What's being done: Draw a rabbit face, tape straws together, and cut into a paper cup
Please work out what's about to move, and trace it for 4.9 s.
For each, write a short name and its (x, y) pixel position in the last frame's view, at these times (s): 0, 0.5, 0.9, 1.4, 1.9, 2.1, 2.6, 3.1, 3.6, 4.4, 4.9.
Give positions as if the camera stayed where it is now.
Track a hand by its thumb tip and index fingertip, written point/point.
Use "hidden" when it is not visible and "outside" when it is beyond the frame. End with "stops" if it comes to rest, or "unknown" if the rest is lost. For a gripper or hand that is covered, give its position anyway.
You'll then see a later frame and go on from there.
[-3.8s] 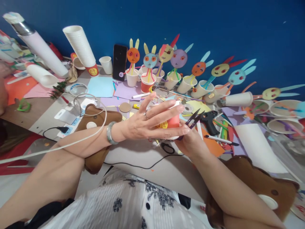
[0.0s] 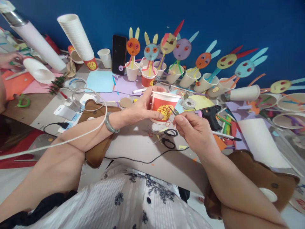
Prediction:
red paper cup with yellow emblem: (163, 107) (164, 107) (164, 108) (163, 107) (161, 107) (161, 108) (161, 113) (161, 110) (157, 107) (157, 102) (158, 102)
left hand: (166, 117)/(164, 92) (164, 119)/(164, 91) (166, 120)/(166, 91) (166, 120)/(163, 94) (165, 119)/(162, 98) (165, 117)/(158, 100) (168, 101)/(162, 103) (170, 108)/(165, 108) (167, 108)/(161, 111) (163, 108)/(158, 112) (164, 109)/(160, 113)
right hand: (175, 114)/(174, 124) (176, 114)/(174, 124) (179, 112)/(177, 123) (178, 113)/(176, 123) (177, 112)/(177, 121) (175, 110)/(178, 121) (175, 110)/(178, 120) (174, 113)/(178, 120) (170, 116)/(177, 119) (169, 113)/(173, 123) (170, 114)/(172, 122)

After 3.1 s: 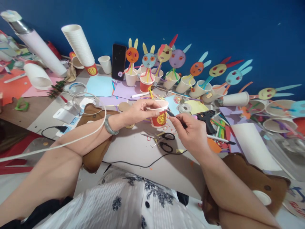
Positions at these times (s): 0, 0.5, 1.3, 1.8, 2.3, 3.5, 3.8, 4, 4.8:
red paper cup with yellow emblem: (159, 114) (155, 112) (154, 107) (155, 107) (156, 106) (158, 113) (160, 113) (160, 112) (160, 108)
small dark thread snips: (175, 118) (172, 118) (169, 116) (169, 115) (170, 116) stops
left hand: (167, 113)/(162, 113) (164, 112)/(158, 116) (160, 113)/(156, 116) (161, 114)/(157, 117) (161, 115)/(159, 117) (165, 109)/(161, 113) (166, 112)/(160, 115) stops

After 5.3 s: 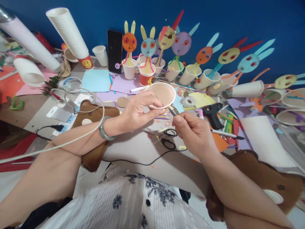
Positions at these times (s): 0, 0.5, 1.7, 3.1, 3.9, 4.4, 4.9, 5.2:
red paper cup with yellow emblem: (160, 99) (159, 99) (160, 100) (162, 116) (173, 107) (162, 117) (160, 110) (160, 114)
small dark thread snips: (174, 112) (174, 114) (174, 115) (182, 113) (186, 123) (185, 130) (193, 122) (187, 122)
left hand: (167, 110)/(161, 112) (165, 112)/(160, 114) (162, 113)/(163, 115) (173, 110)/(168, 110) (167, 121)/(176, 97) (161, 136)/(177, 107) (165, 121)/(168, 95) (162, 116)/(171, 99)
right hand: (174, 116)/(174, 128) (174, 114)/(173, 128) (174, 114)/(173, 129) (182, 118)/(179, 123) (176, 122)/(175, 120) (174, 128)/(172, 124) (179, 125)/(189, 120) (178, 124)/(184, 122)

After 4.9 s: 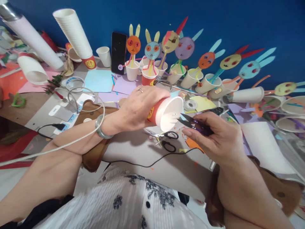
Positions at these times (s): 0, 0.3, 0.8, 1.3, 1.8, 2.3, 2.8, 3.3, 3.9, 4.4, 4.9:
red paper cup with yellow emblem: (163, 113) (163, 116) (163, 121) (163, 124) (164, 124) (164, 123) (164, 123) (164, 124) (163, 122) (167, 116) (168, 126)
small dark thread snips: (195, 125) (189, 125) (188, 128) (187, 131) (187, 132) (188, 131) (188, 130) (189, 131) (186, 129) (213, 123) (196, 118)
left hand: (168, 124)/(171, 98) (164, 118)/(174, 103) (166, 123)/(175, 110) (167, 126)/(174, 114) (170, 130)/(176, 113) (171, 130)/(177, 110) (169, 127)/(177, 109) (168, 126)/(177, 110) (168, 128)/(178, 107) (169, 135)/(173, 98) (178, 123)/(177, 117)
right hand: (181, 128)/(190, 124) (180, 127)/(185, 125) (180, 128)/(190, 135) (179, 131)/(190, 138) (179, 131)/(192, 139) (181, 129)/(195, 138) (180, 129)/(194, 137) (179, 128)/(194, 137) (180, 128)/(192, 137) (187, 122)/(205, 128) (184, 122)/(182, 123)

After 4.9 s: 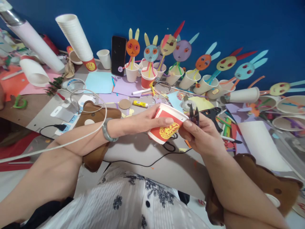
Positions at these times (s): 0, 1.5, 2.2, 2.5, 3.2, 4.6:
red paper cup with yellow emblem: (167, 125) (172, 117) (175, 113) (175, 115) (166, 121) (163, 124)
small dark thread snips: (194, 117) (183, 129) (181, 123) (184, 124) (185, 127) (183, 132)
left hand: (176, 122)/(175, 116) (170, 111)/(160, 111) (171, 114)/(165, 114) (172, 114)/(164, 114) (168, 120)/(161, 120) (165, 124)/(159, 125)
right hand: (182, 121)/(180, 122) (171, 130)/(181, 124) (173, 123)/(180, 119) (173, 124)/(179, 120) (175, 126)/(179, 125) (173, 131)/(180, 133)

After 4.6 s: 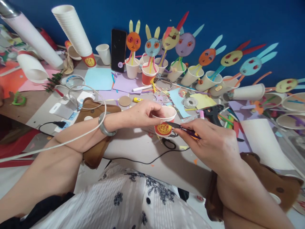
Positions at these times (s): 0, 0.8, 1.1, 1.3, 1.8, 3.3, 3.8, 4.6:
red paper cup with yellow emblem: (164, 122) (172, 119) (177, 113) (177, 111) (178, 108) (178, 108) (178, 107) (182, 116)
small dark thread snips: (185, 130) (189, 127) (190, 126) (188, 125) (187, 126) (185, 129) (187, 129) (192, 129)
left hand: (167, 121)/(160, 122) (170, 120)/(163, 118) (171, 117)/(164, 115) (170, 116)/(164, 115) (171, 115)/(162, 113) (170, 117)/(164, 117) (168, 118)/(166, 118) (176, 121)/(167, 119)
right hand: (175, 129)/(181, 130) (179, 125)/(187, 127) (178, 124)/(187, 125) (178, 124)/(186, 125) (177, 123)/(185, 123) (176, 127)/(187, 128) (177, 127)/(188, 127) (179, 126)/(190, 129)

